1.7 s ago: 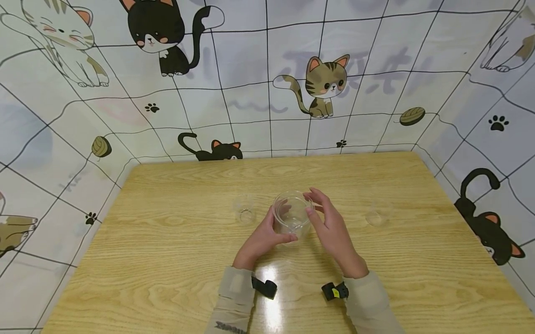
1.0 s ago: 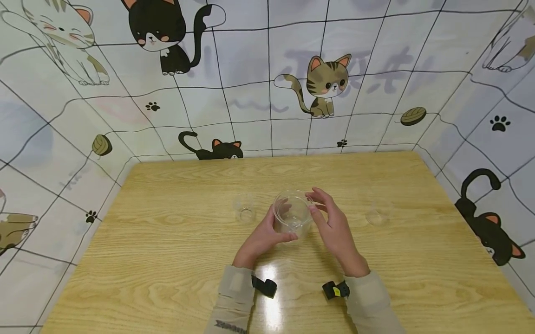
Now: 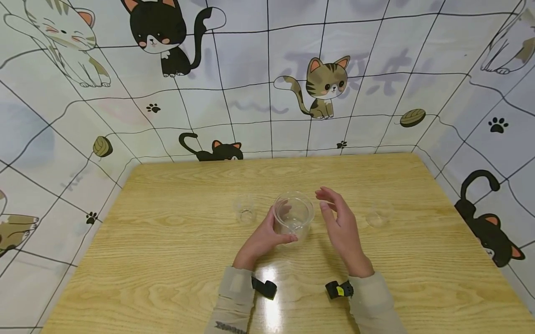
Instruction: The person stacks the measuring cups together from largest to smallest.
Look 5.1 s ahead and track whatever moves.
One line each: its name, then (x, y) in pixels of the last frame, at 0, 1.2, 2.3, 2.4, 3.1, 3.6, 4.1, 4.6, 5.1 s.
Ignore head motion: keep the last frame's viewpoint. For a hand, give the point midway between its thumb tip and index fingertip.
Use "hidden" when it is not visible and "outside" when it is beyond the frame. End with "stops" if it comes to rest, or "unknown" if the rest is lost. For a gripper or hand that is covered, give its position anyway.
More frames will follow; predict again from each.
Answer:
right hand: (325, 195) (344, 192) (375, 190) (378, 190) (391, 193) (389, 196) (387, 198) stops

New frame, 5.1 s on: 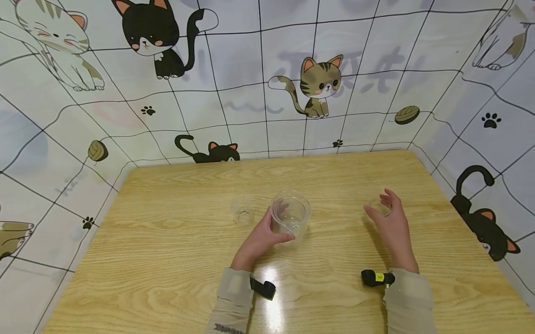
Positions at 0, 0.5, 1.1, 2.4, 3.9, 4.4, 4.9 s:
left hand: (292, 217) (290, 215) (290, 216) (289, 216) (290, 215) (290, 214) (282, 205)
right hand: (382, 196) (389, 191) (379, 191) (313, 208) (299, 210) stops

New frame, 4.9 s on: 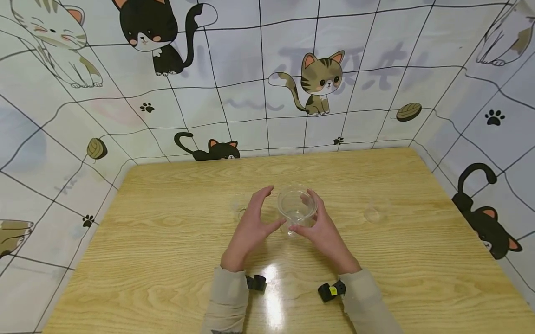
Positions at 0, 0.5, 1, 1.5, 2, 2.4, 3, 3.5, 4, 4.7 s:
left hand: (283, 203) (257, 192) (250, 196) (247, 197) (248, 198) (249, 198) (246, 197) stops

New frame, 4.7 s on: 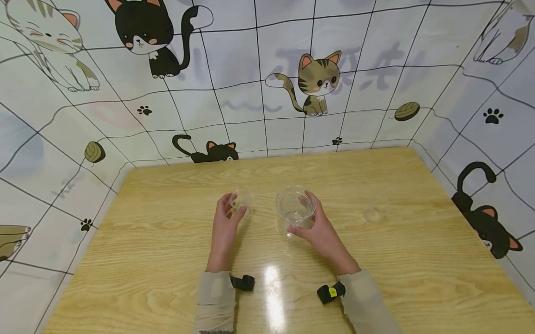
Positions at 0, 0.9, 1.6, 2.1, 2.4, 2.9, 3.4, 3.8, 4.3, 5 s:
left hand: (241, 200) (244, 205) (248, 207) (252, 206) (252, 208) (252, 209) (250, 206) (248, 205) stops

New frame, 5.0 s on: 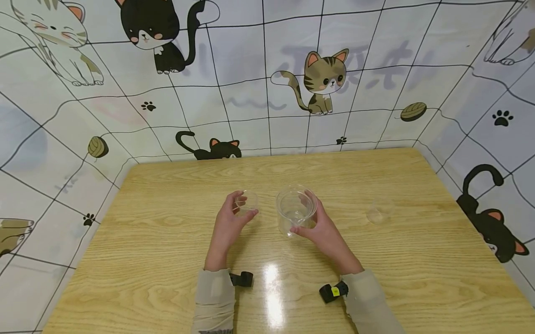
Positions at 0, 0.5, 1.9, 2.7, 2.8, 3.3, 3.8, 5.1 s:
small clear measuring cup: (247, 205) (248, 205) (252, 199) (255, 196) (255, 196) (261, 195) (270, 193) (284, 202)
left hand: (253, 200) (253, 198) (257, 192) (256, 188) (257, 188) (263, 188) (272, 189) (288, 198)

